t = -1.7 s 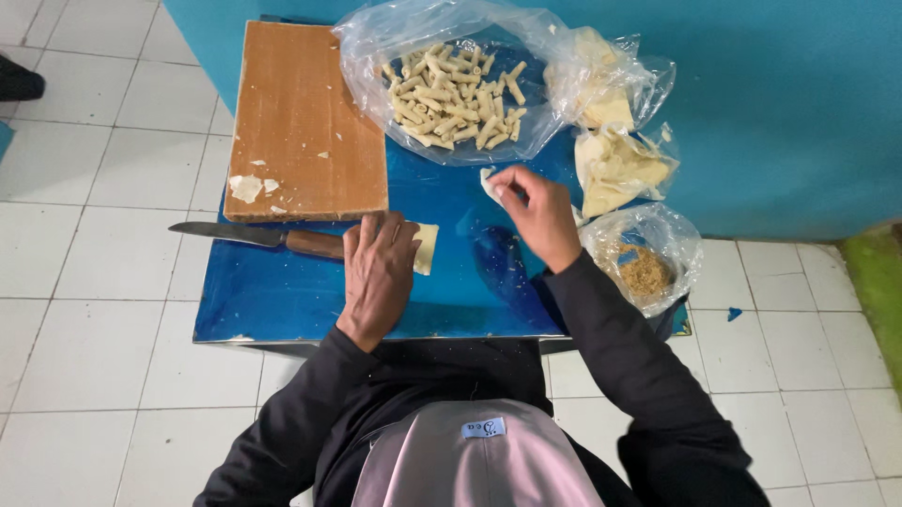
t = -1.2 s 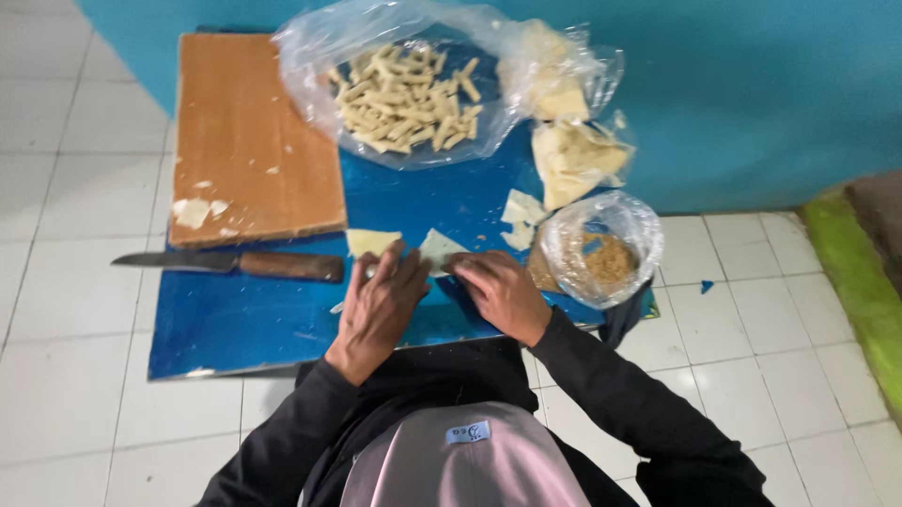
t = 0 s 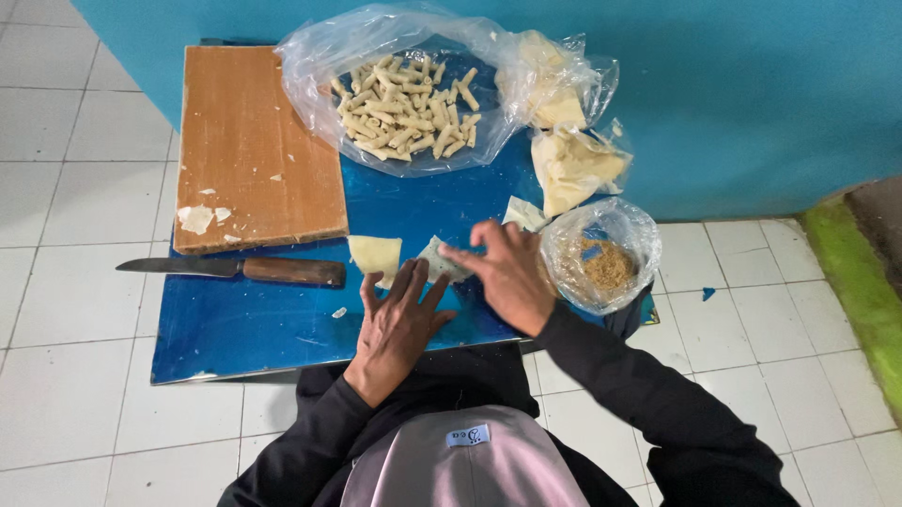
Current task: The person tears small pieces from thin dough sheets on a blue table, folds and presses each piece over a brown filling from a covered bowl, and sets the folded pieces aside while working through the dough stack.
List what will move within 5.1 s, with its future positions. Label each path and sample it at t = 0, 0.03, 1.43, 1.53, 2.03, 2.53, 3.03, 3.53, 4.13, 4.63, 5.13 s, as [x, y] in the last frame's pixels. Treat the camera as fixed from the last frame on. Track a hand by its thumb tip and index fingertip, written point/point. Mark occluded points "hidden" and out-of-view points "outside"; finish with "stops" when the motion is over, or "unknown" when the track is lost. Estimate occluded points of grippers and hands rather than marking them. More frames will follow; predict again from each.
thin triangular dough wrapper: [443, 261] [443, 261] [443, 261] [443, 261] [417, 258] [420, 268] [418, 261] [408, 254] [408, 252] [403, 251] [390, 252]
left hand: [451, 314]/[444, 274] [452, 314]/[445, 273] [416, 273]/[410, 261] [414, 270]/[408, 257] [404, 266]/[401, 253] [407, 290]/[404, 266] [407, 280]/[404, 259] [403, 284]/[400, 264] [402, 269]/[404, 262] [397, 261]/[393, 253] [361, 258]/[361, 245]
right hand: [486, 258]/[449, 247] [477, 265]/[443, 253] [585, 270]/[584, 274] [579, 251]/[581, 257] [431, 272]/[416, 264] [458, 302]/[452, 288] [449, 289]/[437, 268] [425, 267]/[420, 258] [413, 266]/[418, 259] [410, 257]/[411, 253] [412, 266]/[395, 252]

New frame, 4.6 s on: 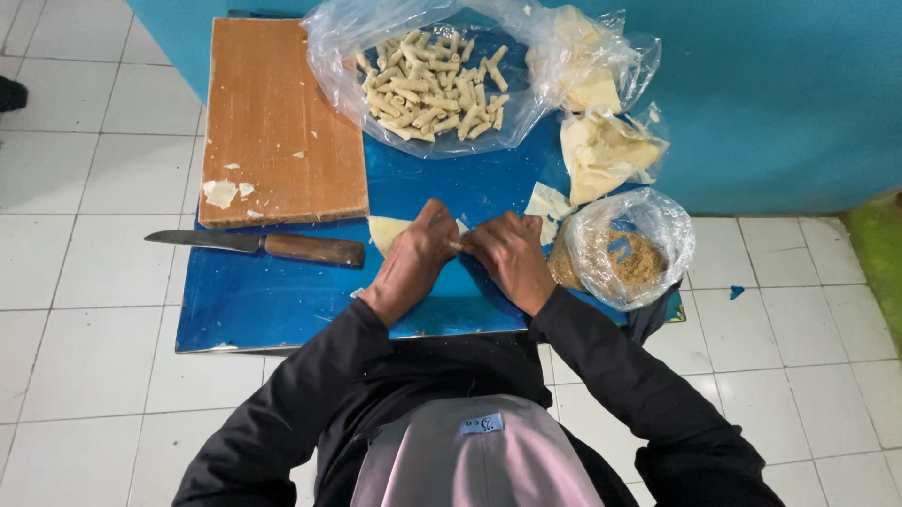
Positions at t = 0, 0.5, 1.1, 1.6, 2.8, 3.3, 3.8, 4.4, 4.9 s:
thin triangular dough wrapper: [458, 238] [443, 239] [420, 233] [437, 233] hidden hidden hidden hidden hidden
pale yellow dough wrapper stack: [386, 232] [386, 232] [386, 232] [386, 232] [413, 238] [422, 242] stops
left hand: [454, 249]/[451, 241] [416, 243]/[418, 229] [346, 251]/[342, 242] [350, 245]/[352, 230] [418, 254]/[402, 224] [428, 249]/[414, 228] [418, 244]/[408, 217] stops
right hand: [465, 246]/[467, 241] [469, 255]/[451, 239] [431, 232]/[419, 227] [443, 229]/[431, 213] [438, 246]/[431, 249] [445, 253]/[438, 250] [440, 251]/[437, 242] [435, 257]/[438, 252] [468, 243]/[463, 243]

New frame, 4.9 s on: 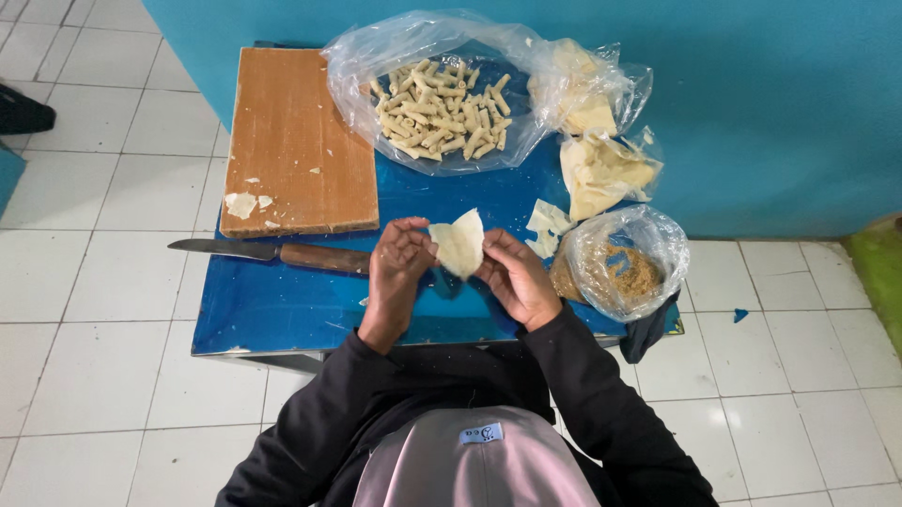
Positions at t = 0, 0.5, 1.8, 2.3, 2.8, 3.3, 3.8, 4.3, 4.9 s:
thin triangular dough wrapper: [461, 242] [463, 255] [470, 255] [470, 255] [470, 255] [470, 255] [470, 255] [467, 255] [476, 253]
pale yellow dough wrapper stack: [444, 241] [454, 251] [389, 250] stops
left hand: [438, 244]/[429, 221] [455, 246]/[446, 249] [481, 300]/[480, 266] [461, 295]/[459, 262] [456, 297]/[452, 267] [454, 270]/[438, 256] [459, 274]/[458, 260] [464, 268]/[457, 246] [467, 269]/[467, 258]
right hand: [486, 243]/[481, 243] [476, 247]/[472, 250] [628, 179]/[602, 171] [551, 232]/[502, 215] [491, 258]/[456, 231] [639, 261]/[618, 247] [623, 270]/[615, 269] [475, 262]/[472, 257] [511, 294]/[499, 280]

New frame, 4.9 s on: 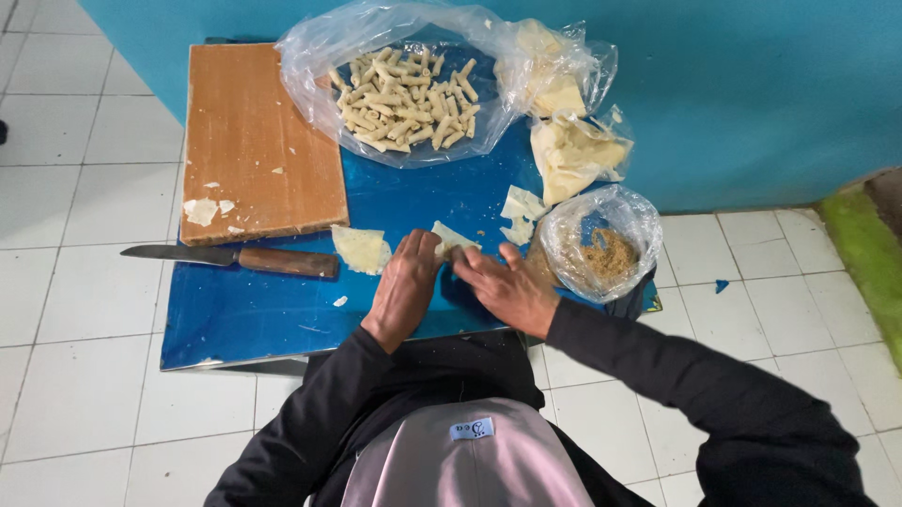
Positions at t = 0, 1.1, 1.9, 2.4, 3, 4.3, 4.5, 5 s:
pale yellow dough wrapper stack: [361, 248] [361, 248] [361, 248] [361, 248] [361, 248] [392, 226] [401, 225] [410, 241]
left hand: [438, 256]/[437, 245] [445, 269]/[444, 244] [448, 244]/[442, 242] [441, 243]/[441, 232] [430, 239]/[429, 234] [382, 215]/[380, 207] [380, 219]/[394, 208] [403, 240]/[394, 212]
right hand: [488, 280]/[474, 266] [464, 254]/[460, 244] [455, 245]/[457, 237] [451, 236]/[452, 231] [457, 240]/[445, 224] [400, 221]/[396, 206] [394, 246]/[395, 218] [441, 218]/[435, 222]

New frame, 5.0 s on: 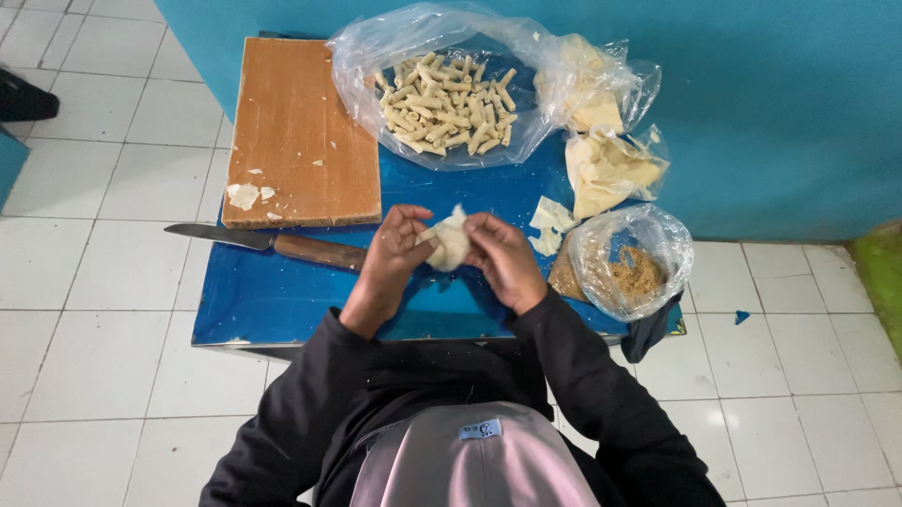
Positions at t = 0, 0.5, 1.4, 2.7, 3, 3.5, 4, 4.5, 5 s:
pale yellow dough wrapper stack: [438, 244] [414, 244] [499, 298] stops
left hand: [437, 242]/[430, 214] [409, 240]/[401, 216] [475, 286]/[489, 261] [447, 268]/[447, 242] [441, 270]/[440, 245] [442, 254]/[430, 242] [453, 258]/[449, 241] [444, 247]/[447, 228] [457, 260]/[461, 230]
right hand: [474, 224]/[468, 227] [483, 233]/[469, 215] [603, 253]/[593, 244] [494, 238]/[461, 218] [489, 246]/[454, 217] [655, 246]/[633, 243] [631, 270]/[623, 267] [459, 248]/[463, 245] [507, 289]/[499, 273]

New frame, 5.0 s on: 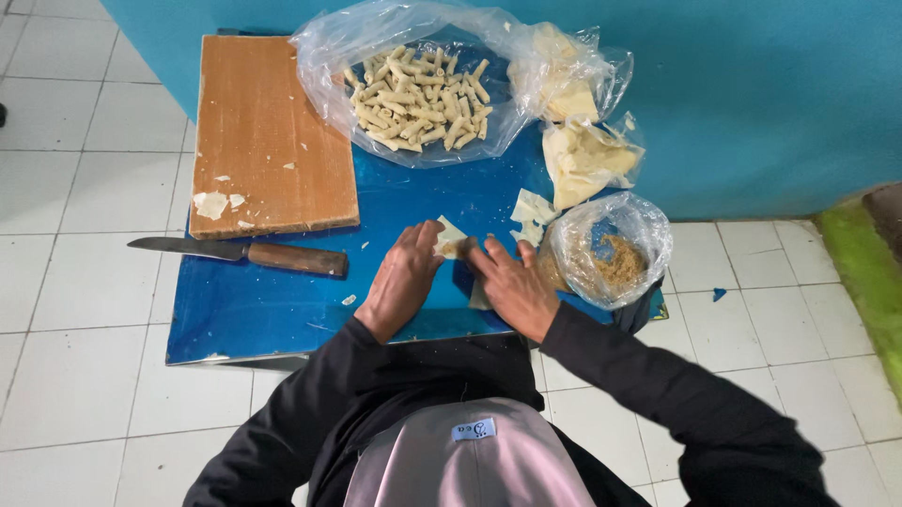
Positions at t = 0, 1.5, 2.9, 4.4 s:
thin triangular dough wrapper: [450, 239] [448, 234] [438, 213] hidden
pale yellow dough wrapper stack: [479, 296] [479, 296] [479, 296] [438, 242]
left hand: [440, 258]/[442, 228] [440, 238]/[440, 238] [427, 244]/[423, 233] [416, 246]/[437, 208]
right hand: [493, 284]/[483, 268] [452, 251]/[454, 242] [459, 222]/[433, 198] [528, 209]/[532, 200]

